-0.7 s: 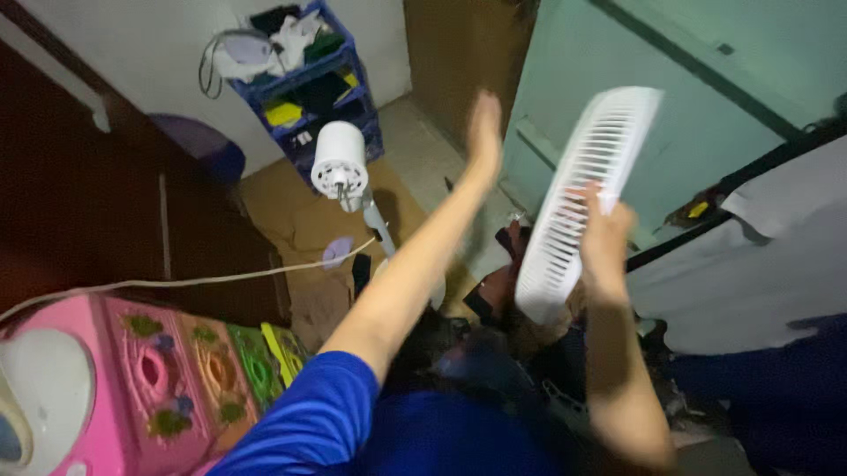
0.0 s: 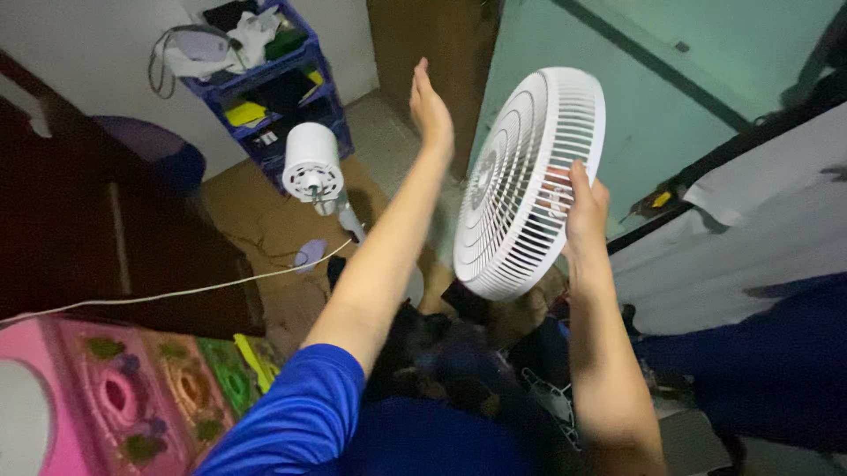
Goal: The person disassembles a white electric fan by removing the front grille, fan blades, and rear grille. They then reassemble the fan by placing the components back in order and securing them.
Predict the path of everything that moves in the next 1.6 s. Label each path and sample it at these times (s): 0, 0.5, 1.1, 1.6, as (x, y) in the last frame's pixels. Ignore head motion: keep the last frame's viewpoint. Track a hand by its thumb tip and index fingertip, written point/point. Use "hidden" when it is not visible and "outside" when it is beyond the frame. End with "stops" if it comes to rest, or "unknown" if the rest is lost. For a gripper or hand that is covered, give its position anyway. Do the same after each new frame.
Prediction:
white round fan grille: (523, 182) (518, 210) (468, 204) (460, 195)
left hand: (434, 75)/(434, 64) (447, 196)/(426, 180) (399, 277)/(405, 268) (398, 274)/(401, 264)
right hand: (573, 166)/(549, 169) (450, 271)/(463, 265) (617, 194)/(592, 192) (600, 178)/(554, 185)

